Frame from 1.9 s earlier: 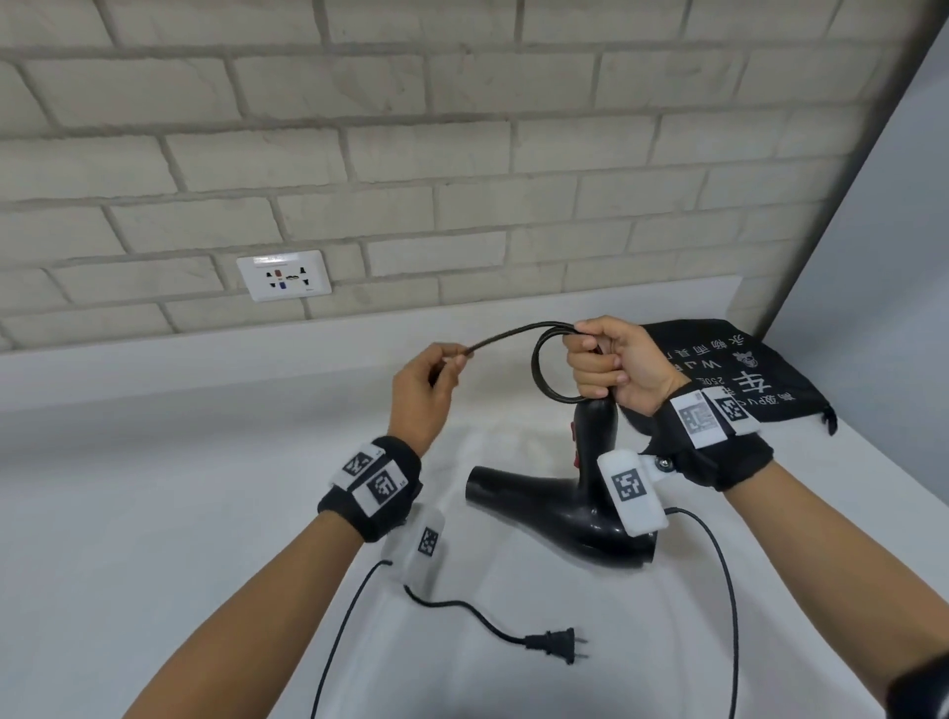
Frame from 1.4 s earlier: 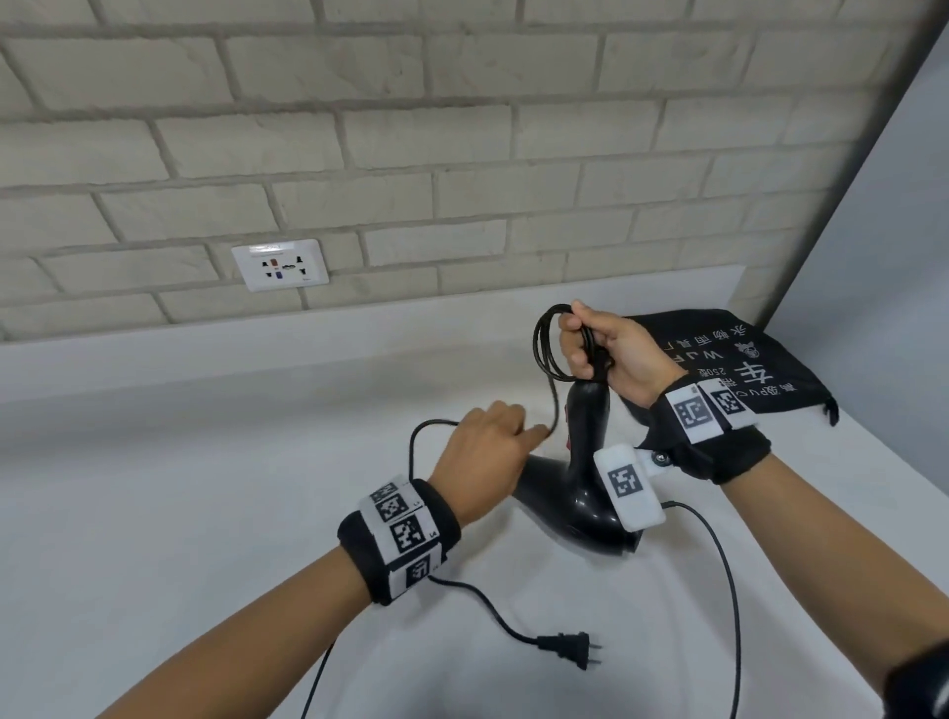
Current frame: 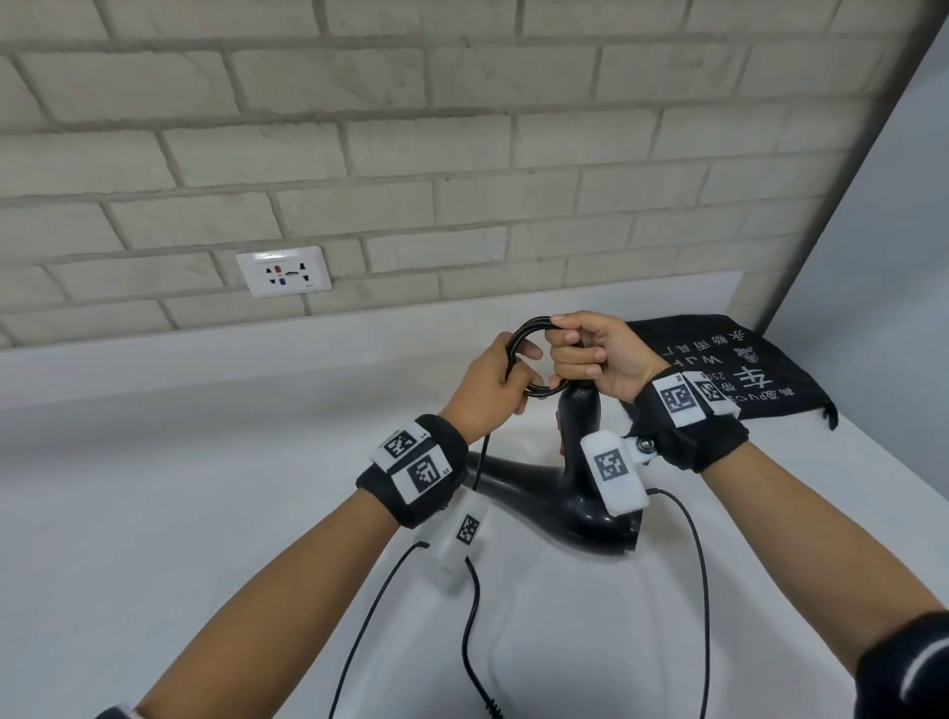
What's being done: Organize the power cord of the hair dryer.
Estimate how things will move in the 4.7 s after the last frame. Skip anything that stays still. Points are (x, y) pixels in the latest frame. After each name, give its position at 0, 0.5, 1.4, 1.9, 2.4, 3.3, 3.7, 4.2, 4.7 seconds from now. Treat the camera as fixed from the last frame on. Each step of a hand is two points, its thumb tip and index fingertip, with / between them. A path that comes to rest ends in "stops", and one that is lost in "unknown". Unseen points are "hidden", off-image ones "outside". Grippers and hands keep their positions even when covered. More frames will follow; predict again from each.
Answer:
left hand: (517, 364)/(533, 357) (521, 337)/(530, 376) (489, 374)/(484, 366) (484, 581)/(477, 577) (424, 347)/(431, 351) (506, 326)/(531, 355) (516, 396)/(515, 378) (364, 455)/(362, 450) (504, 354)/(508, 368)
right hand: (551, 316)/(578, 338) (538, 314)/(570, 341) (577, 297)/(603, 328) (590, 291)/(611, 323) (549, 302)/(582, 338) (542, 301)/(569, 336) (560, 293)/(579, 330) (567, 292)/(591, 329) (554, 294)/(578, 332)

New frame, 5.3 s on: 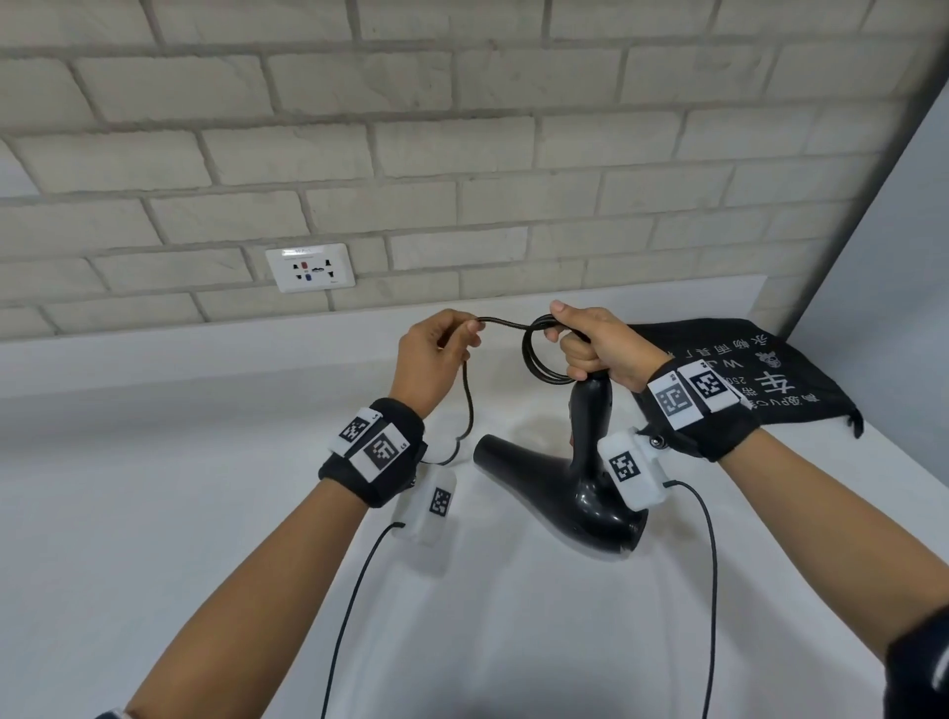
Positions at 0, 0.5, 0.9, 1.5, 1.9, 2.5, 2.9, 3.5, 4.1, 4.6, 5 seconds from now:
left hand: (470, 319)/(479, 323) (405, 462)/(413, 450) (451, 381)/(448, 382) (519, 341)/(533, 343) (519, 338)/(543, 347) (560, 364)/(565, 365) (380, 460)/(389, 464) (554, 353)/(545, 354) (510, 361)/(521, 366) (414, 463)/(422, 434) (423, 443)/(420, 451)
right hand: (548, 301)/(548, 340) (558, 294)/(561, 330) (560, 292)/(564, 326) (550, 292)/(563, 329) (545, 297)/(559, 333) (549, 293)/(558, 331) (596, 285)/(599, 318) (569, 287)/(574, 323) (559, 295)/(568, 325) stops

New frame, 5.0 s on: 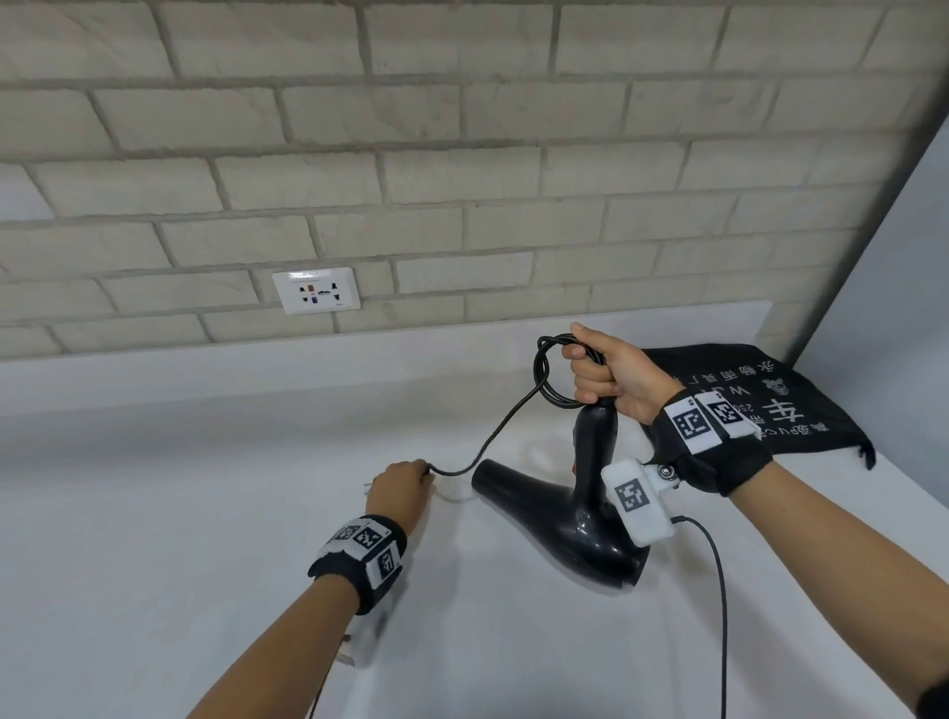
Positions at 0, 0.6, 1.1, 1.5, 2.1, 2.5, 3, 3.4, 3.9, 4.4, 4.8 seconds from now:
black hair dryer with power cord: (575, 511) (570, 532) (573, 531) (571, 530) (572, 527) (570, 520) (573, 523) (567, 521) stops
left hand: (426, 470)/(422, 477) (470, 415)/(485, 409) (506, 409)/(517, 406) (536, 390)/(548, 396) (520, 470)/(518, 462) (441, 510)/(449, 496) (533, 337)/(547, 344) (525, 327)/(552, 368) (518, 318)/(541, 358) (472, 422)/(476, 445) (483, 532)/(465, 585)
right hand: (569, 321)/(578, 352) (546, 333)/(561, 365) (551, 334)/(572, 366) (545, 330)/(560, 360) (584, 321)/(586, 354) (574, 319)/(578, 352) (561, 324)/(568, 361) (539, 329)/(554, 367) (539, 329)/(552, 368) (569, 320)/(581, 355) (567, 318)/(578, 358)

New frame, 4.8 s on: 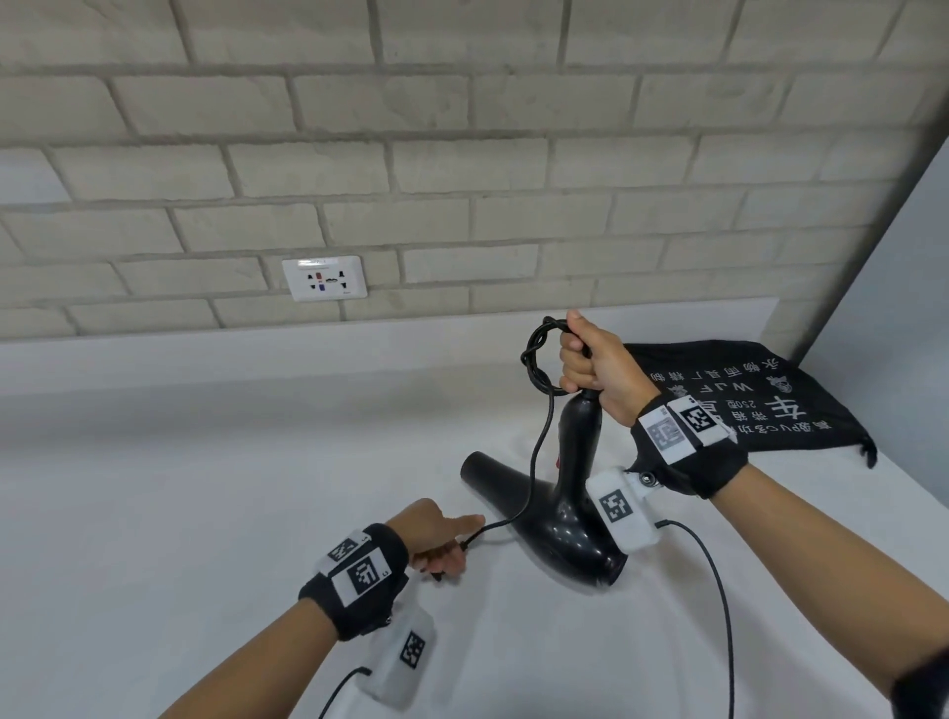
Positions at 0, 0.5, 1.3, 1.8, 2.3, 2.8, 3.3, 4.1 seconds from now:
left hand: (481, 516)/(462, 567) (482, 545)/(452, 563) (488, 529)/(501, 561) (420, 448)/(438, 432) (502, 403)/(531, 401) (520, 358)/(510, 329) (495, 310)/(502, 313) (554, 359)/(554, 383)
right hand: (568, 307)/(578, 346) (552, 310)/(561, 352) (554, 312)/(562, 355) (560, 309)/(563, 352) (562, 307)/(563, 353) (568, 306)/(565, 345) (599, 306)/(584, 340) (569, 310)/(561, 362)

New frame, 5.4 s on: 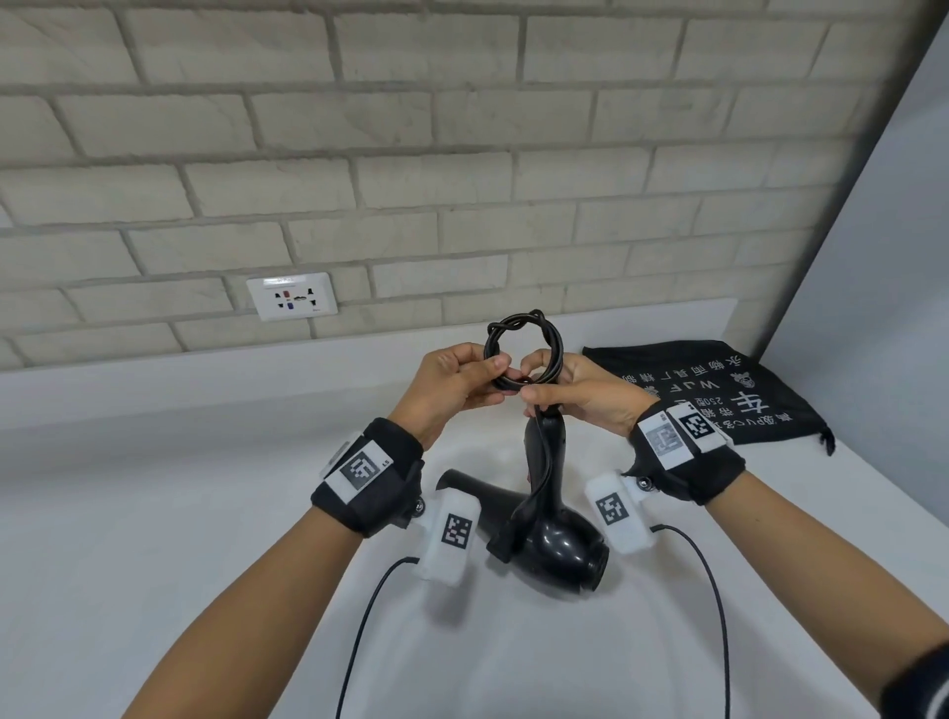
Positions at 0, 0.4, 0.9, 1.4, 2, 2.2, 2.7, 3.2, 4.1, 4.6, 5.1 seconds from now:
black hair dryer with power cord: (541, 519) (541, 518) (535, 509) (537, 511) (533, 512) (532, 511) (532, 508) (531, 509) (525, 502) (523, 503) (529, 498)
left hand: (507, 356)/(510, 361) (508, 334)/(502, 344) (494, 357)/(489, 365) (504, 366)/(503, 371) (495, 378)/(456, 359) (487, 363)/(489, 349) (511, 386)/(499, 388) (486, 342)/(491, 336) (450, 353)/(454, 352) (459, 321)/(449, 327) (465, 403)/(461, 399)
right hand: (518, 400)/(522, 375) (518, 403)/(508, 365) (531, 375)/(506, 364) (517, 349)/(503, 357) (508, 341)/(495, 358) (501, 345)/(492, 365) (503, 351)/(497, 365) (507, 351)/(495, 366) (496, 344)/(482, 369) (482, 351)/(486, 386) (510, 336)/(507, 374)

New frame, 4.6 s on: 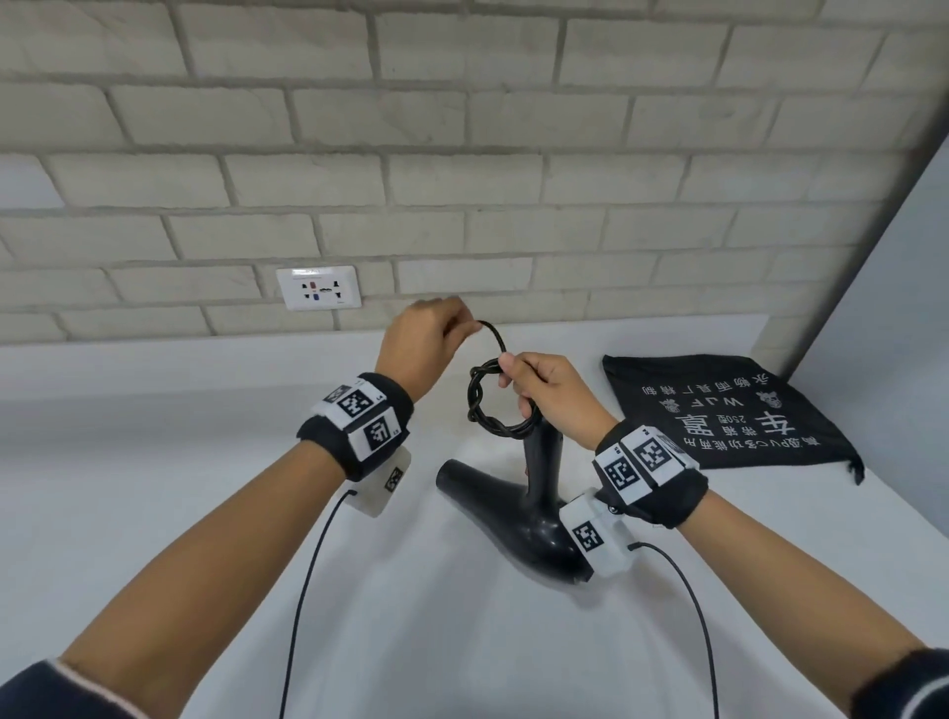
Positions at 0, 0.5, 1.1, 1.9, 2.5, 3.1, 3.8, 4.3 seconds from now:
left hand: (479, 321)/(468, 327) (479, 404)/(476, 399) (486, 381)/(510, 367) (490, 426)/(482, 420) (419, 404)/(426, 393) (462, 378)/(463, 370) (464, 350)/(476, 355) (461, 341)/(471, 353)
right hand: (500, 353)/(501, 388) (529, 339)/(524, 377) (524, 340)/(525, 381) (509, 354)/(505, 351) (481, 377)/(491, 382) (491, 351)/(507, 371) (514, 365)/(501, 345) (510, 403)/(508, 379)

